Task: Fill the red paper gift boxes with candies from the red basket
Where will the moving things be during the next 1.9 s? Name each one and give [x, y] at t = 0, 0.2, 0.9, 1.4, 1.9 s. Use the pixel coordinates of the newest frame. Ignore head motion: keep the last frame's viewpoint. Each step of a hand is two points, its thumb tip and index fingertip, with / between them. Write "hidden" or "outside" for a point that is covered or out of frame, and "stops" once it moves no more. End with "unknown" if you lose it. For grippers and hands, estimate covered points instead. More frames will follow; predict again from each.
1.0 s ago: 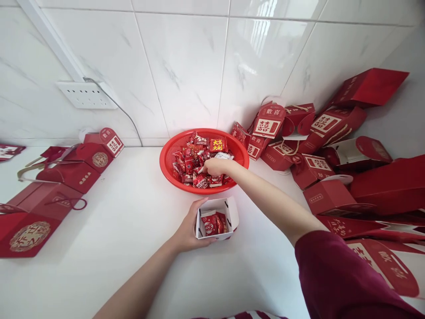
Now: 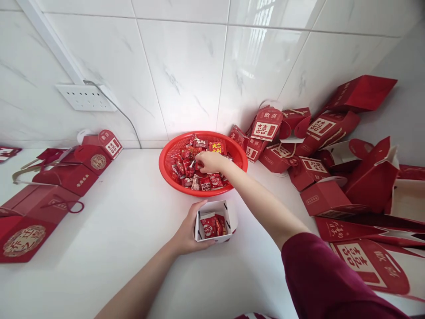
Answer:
small red paper gift box with white interior: [214, 222] [215, 223] [218, 230] stops
small red wrapped candy: [199, 164] [206, 167] hidden hidden hidden
left hand: [214, 243]/[207, 202] [214, 244]/[207, 202] [190, 210]/[202, 207] [209, 227]/[210, 205] [210, 227]/[215, 208]
right hand: [202, 170]/[200, 166] [207, 171]/[205, 165] [249, 256]/[242, 205] [242, 262]/[231, 219] [238, 235]/[234, 207]

